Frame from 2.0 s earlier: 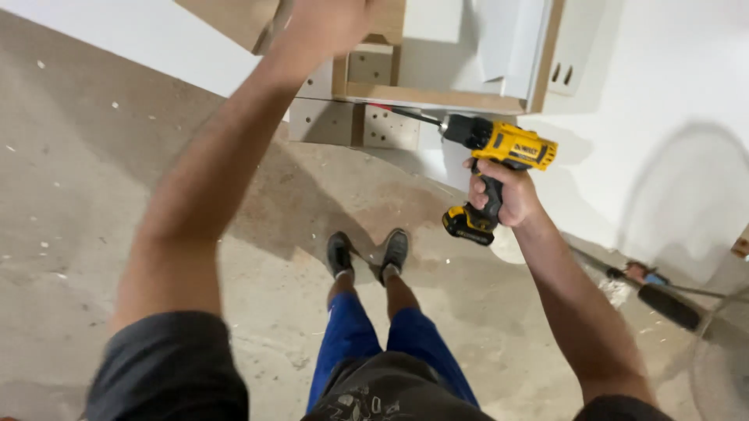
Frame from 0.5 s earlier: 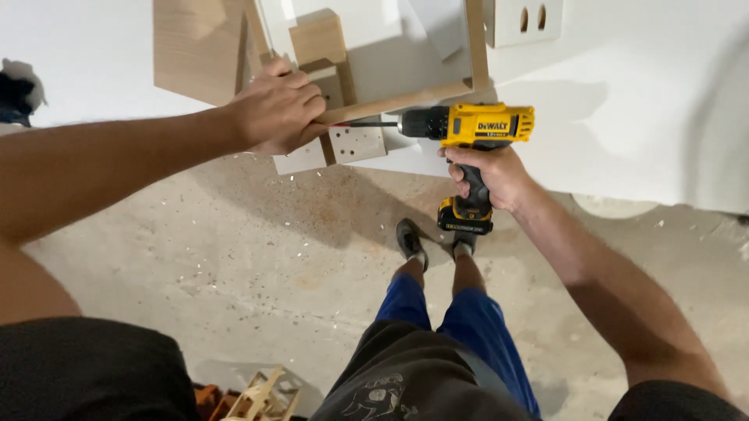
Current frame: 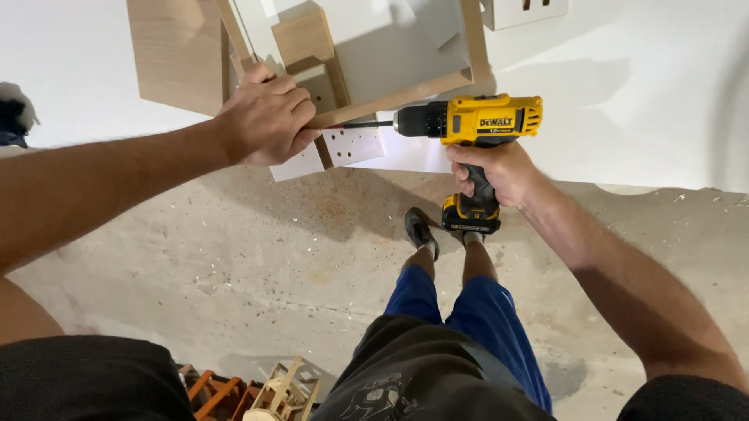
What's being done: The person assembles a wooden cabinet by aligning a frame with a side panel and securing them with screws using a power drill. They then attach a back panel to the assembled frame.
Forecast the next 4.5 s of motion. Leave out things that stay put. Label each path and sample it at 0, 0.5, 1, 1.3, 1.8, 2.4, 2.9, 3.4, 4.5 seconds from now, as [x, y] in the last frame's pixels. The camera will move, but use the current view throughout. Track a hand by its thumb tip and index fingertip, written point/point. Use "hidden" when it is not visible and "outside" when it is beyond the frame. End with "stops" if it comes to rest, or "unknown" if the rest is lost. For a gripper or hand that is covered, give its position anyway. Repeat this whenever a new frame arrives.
yellow DeWalt cordless drill: [477, 133] [477, 133] [476, 134] [472, 139] [471, 140] [461, 158] [482, 259] [556, 302] [588, 115]
white wooden cabinet frame: [357, 35] [363, 35] [360, 34] [359, 39] [359, 37] [352, 34] outside outside outside
left hand: [322, 133]/[292, 121] [325, 131]/[294, 122] [323, 131]/[293, 119] [325, 127]/[295, 122] [324, 129]/[291, 120] [306, 137]/[293, 109] [295, 136]/[300, 108] [302, 121]/[304, 92] outside
right hand: [447, 156]/[452, 154] [447, 156]/[450, 152] [445, 157]/[448, 152] [442, 160]/[447, 151] [438, 161]/[442, 153] [431, 179]/[432, 171] [453, 267]/[457, 259] [511, 293]/[511, 289] [626, 77]/[600, 73]

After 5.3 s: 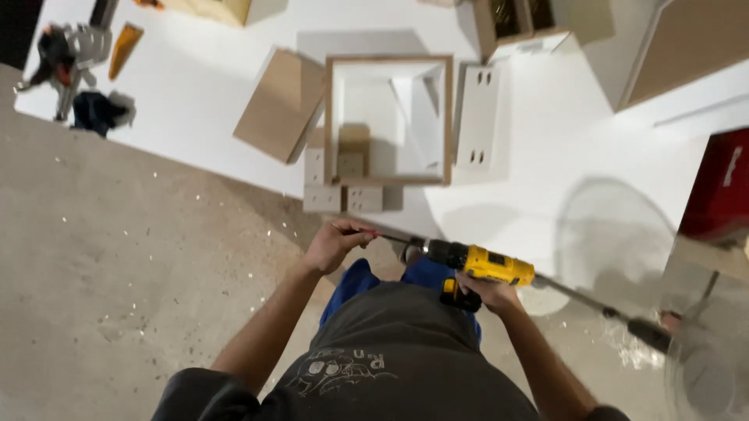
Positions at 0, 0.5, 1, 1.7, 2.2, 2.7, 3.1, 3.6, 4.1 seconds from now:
yellow DeWalt cordless drill: [482, 267] [430, 336] [434, 325] [448, 234] [446, 223] [445, 219] stops
small screw: hidden [301, 296] [310, 286] [343, 193] [345, 190] [344, 183] [342, 184] hidden hidden
left hand: [374, 236]/[370, 231] [304, 299]/[304, 290] [310, 291]/[313, 285] [331, 191]/[331, 174] [330, 184]/[328, 177] [331, 184]/[327, 177] [329, 185]/[328, 176] [327, 190]/[333, 176] [326, 190]/[332, 176]
right hand: [452, 272]/[465, 291] [403, 341]/[410, 362] [407, 330]/[413, 349] [429, 241]/[433, 248] [428, 229]/[429, 230] [426, 226]/[427, 226] [424, 222]/[423, 221] stops

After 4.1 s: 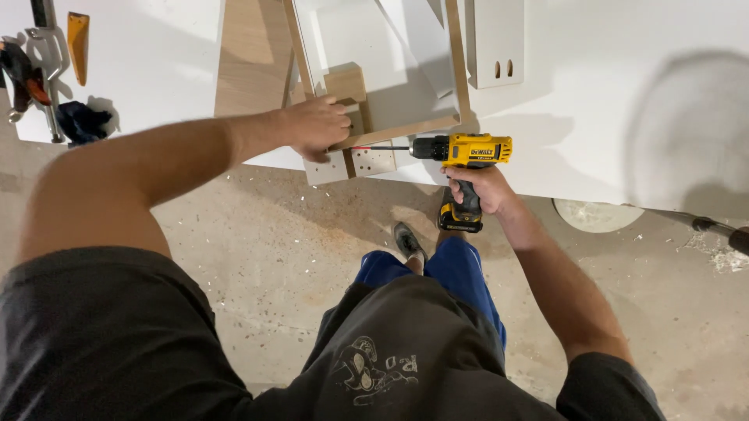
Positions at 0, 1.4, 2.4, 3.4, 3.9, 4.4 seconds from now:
yellow DeWalt cordless drill: [468, 160] [463, 167] [453, 169] [453, 170] [443, 178] [468, 258]
right hand: [447, 172]/[447, 168] [443, 180]/[443, 178] [435, 184]/[438, 181] [430, 184]/[433, 182] [422, 186]/[425, 198] [449, 249]/[440, 243]

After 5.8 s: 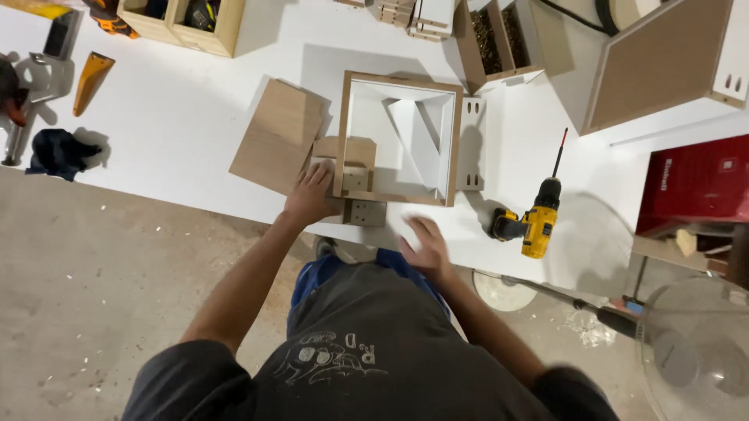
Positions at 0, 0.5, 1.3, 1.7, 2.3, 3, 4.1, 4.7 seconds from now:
white wooden cabinet frame: [398, 139] [398, 135] [397, 136] [398, 134] [396, 132] [399, 135] [400, 132] [429, 105]
left hand: [339, 213]/[333, 170] [335, 210]/[334, 166] [339, 216]/[334, 166] [338, 216]/[334, 166] [345, 208]/[346, 166] [348, 188]/[348, 186] [350, 124]/[349, 127] [349, 69]/[349, 65]
right hand: [398, 234]/[404, 217] [366, 194]/[366, 191] [351, 192]/[354, 194] [353, 194]/[356, 196] [365, 196]/[365, 191] [360, 195]/[369, 196] [354, 191]/[351, 186] [398, 134]/[417, 127]

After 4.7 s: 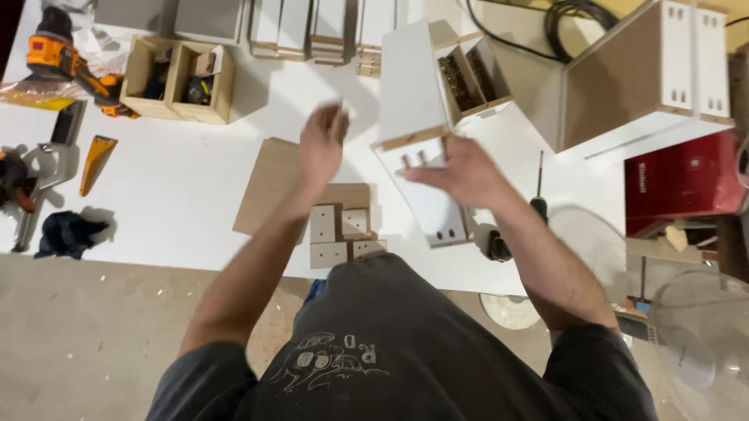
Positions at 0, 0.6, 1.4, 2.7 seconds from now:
white wooden cabinet frame: [424, 146] [437, 201] [433, 236] [433, 229]
wooden corner jig with drilled blocks: [343, 227] [331, 217] [311, 220] [311, 220]
left hand: [345, 123]/[343, 119] [365, 261]/[363, 220] [379, 286]/[361, 226] [369, 256]/[390, 216]
right hand: [400, 175]/[415, 166] [480, 142]/[469, 129] [507, 215]/[486, 204] [491, 225]/[477, 213]

